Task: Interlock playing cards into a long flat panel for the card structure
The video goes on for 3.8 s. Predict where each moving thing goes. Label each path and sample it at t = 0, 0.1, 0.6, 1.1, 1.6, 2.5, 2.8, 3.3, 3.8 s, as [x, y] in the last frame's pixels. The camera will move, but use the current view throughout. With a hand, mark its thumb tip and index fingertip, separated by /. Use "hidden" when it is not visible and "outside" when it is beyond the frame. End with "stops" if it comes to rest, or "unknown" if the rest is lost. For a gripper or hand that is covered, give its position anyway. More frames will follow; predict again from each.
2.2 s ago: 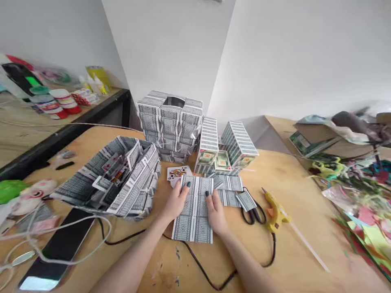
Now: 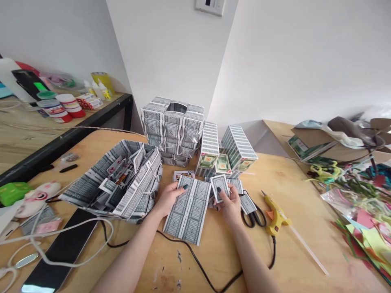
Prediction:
right hand: [220, 190]/[224, 188] [222, 190]/[224, 187] [220, 192]/[217, 184] [217, 195]/[222, 182] [217, 194]/[222, 182] [220, 191]/[222, 190] [219, 192]/[222, 194] stops

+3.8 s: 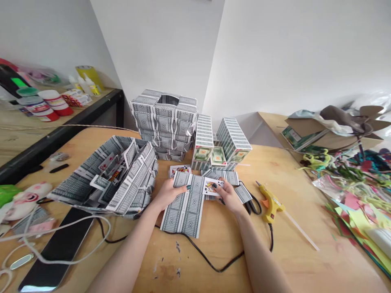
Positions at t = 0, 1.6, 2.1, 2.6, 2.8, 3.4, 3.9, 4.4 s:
flat panel of interlocked grey-backed cards: [184, 203] [185, 206] [184, 213] [183, 208] [185, 203] [188, 193] stops
queen playing card: [213, 187] [214, 186] [215, 196] [212, 187] [212, 182] [207, 173] stops
black-suit face playing card: [180, 170] [180, 170] [180, 170] [195, 177] [201, 180] [218, 188] [214, 186] [212, 186]
left hand: [190, 188]/[189, 181] [189, 187]/[191, 180] [188, 193]/[189, 185] [186, 188]/[187, 181] [187, 186]/[187, 181] [187, 180]/[186, 175] stops
right hand: [215, 185]/[218, 187] [215, 181]/[213, 180] unknown

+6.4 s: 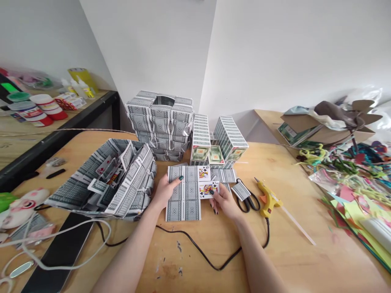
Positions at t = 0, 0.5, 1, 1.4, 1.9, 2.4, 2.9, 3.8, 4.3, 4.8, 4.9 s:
left hand: [183, 178]/[180, 173] [184, 179]/[180, 171] [188, 187]/[184, 178] [188, 186]/[184, 178] [187, 188]/[186, 180] [188, 190]/[187, 183] [187, 190]/[186, 182] [189, 188]/[187, 177] stops

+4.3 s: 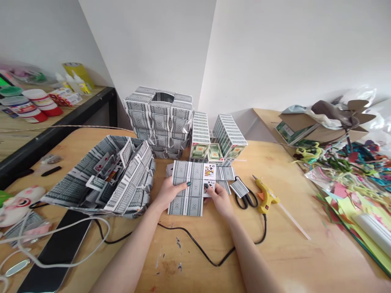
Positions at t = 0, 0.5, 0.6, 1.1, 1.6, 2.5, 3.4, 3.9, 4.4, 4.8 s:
flat panel of interlocked grey-backed cards: [186, 188] [186, 188] [186, 189] [186, 190] [185, 190] [185, 190] [187, 201] [189, 203] [186, 192] [183, 182]
queen playing card: [210, 171] [210, 173] [210, 173] [210, 173] [210, 173] [210, 174] [217, 188] [221, 194] [213, 173] [205, 161]
black-suit face playing card: [209, 188] [209, 190] [209, 191] [209, 191] [209, 191] [209, 192] [211, 212] [213, 217] [212, 195] [206, 178]
ten of spades playing card: hidden hidden hidden hidden hidden hidden [175, 169] [175, 169] [200, 172] [221, 174]
left hand: [190, 184]/[187, 176] [188, 184]/[187, 176] [188, 184]/[187, 176] [188, 184]/[186, 176] [188, 185]/[186, 177] [188, 185]/[186, 177] [188, 193]/[188, 183] [190, 196]/[192, 185] [186, 186]/[186, 176] [182, 178]/[182, 172]
right hand: [207, 186]/[207, 191] [210, 188]/[211, 190] [210, 188]/[213, 190] [211, 188]/[215, 192] [211, 188]/[216, 193] [211, 189]/[217, 193] [210, 179]/[207, 177] unknown

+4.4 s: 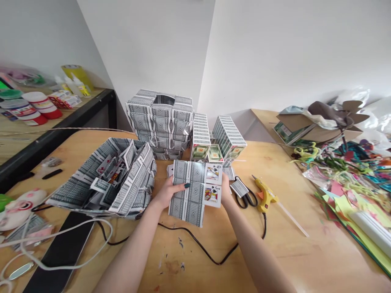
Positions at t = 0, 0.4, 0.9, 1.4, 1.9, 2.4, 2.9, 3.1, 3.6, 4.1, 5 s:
flat panel of interlocked grey-backed cards: [188, 192] [184, 183] [184, 183] [181, 182] [180, 181] [181, 182] [184, 174] stops
queen playing card: [214, 173] [205, 162] [205, 163] [202, 161] [200, 161] [202, 161] [208, 156] [208, 156] stops
black-suit face playing card: [213, 195] [207, 179] [206, 180] [204, 176] [203, 177] [204, 177] [208, 173] stops
ten of spades playing card: [201, 173] [221, 175] [222, 191] [212, 190] [209, 195] [210, 195] [212, 191] [213, 191] [212, 192] stops
left hand: [187, 186]/[187, 177] [183, 179]/[182, 173] [182, 179]/[179, 172] [180, 179]/[176, 171] [179, 178]/[175, 171] [180, 179]/[176, 171] [189, 190]/[187, 180] [190, 190]/[187, 179] [192, 190]/[189, 180] stops
right hand: [209, 174]/[207, 172] [225, 183]/[223, 178] [227, 185]/[229, 179] [217, 189]/[217, 186] [215, 194]/[217, 196] [213, 193]/[215, 197] [214, 191]/[216, 193] [213, 192]/[216, 193] [212, 192]/[215, 195] [210, 193]/[212, 196] [208, 194]/[208, 195]

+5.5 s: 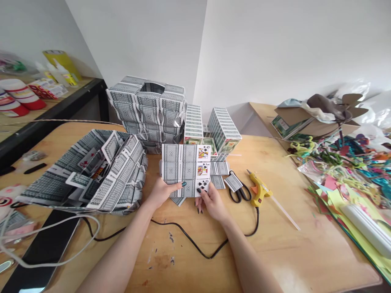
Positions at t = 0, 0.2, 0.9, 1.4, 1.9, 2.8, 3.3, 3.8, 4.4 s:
flat panel of interlocked grey-backed cards: [179, 170] [179, 170] [192, 188] [192, 191] [193, 191] [197, 216] [207, 196] [201, 166] [206, 166]
queen playing card: [204, 153] [204, 153] [219, 177] [219, 176] [219, 177] [210, 181] [204, 156] [168, 168] [177, 175]
black-suit face playing card: [203, 170] [204, 170] [215, 194] [216, 194] [217, 194] [218, 200] [219, 172] [182, 155] [188, 157]
ten of spades playing card: [202, 188] [202, 188] [211, 214] [214, 214] [215, 214] [227, 223] [239, 192] [194, 140] [198, 140]
number playing card: hidden hidden [171, 166] [171, 166] [171, 164] [179, 197] [184, 187] [199, 199] [209, 192]
left hand: [184, 183]/[182, 177] [185, 184]/[182, 177] [188, 193]/[192, 176] [174, 175]/[176, 164] [170, 173]/[175, 167] [185, 188]/[185, 189] [181, 179]/[183, 179] [196, 193]/[198, 193] [193, 199]/[200, 193]
right hand: [200, 190]/[201, 190] [200, 189]/[200, 189] [219, 181]/[212, 179] [212, 186]/[212, 181] [211, 187]/[212, 181] [212, 190]/[209, 190] [206, 200]/[201, 199] [213, 187]/[209, 183] [216, 182]/[215, 184]

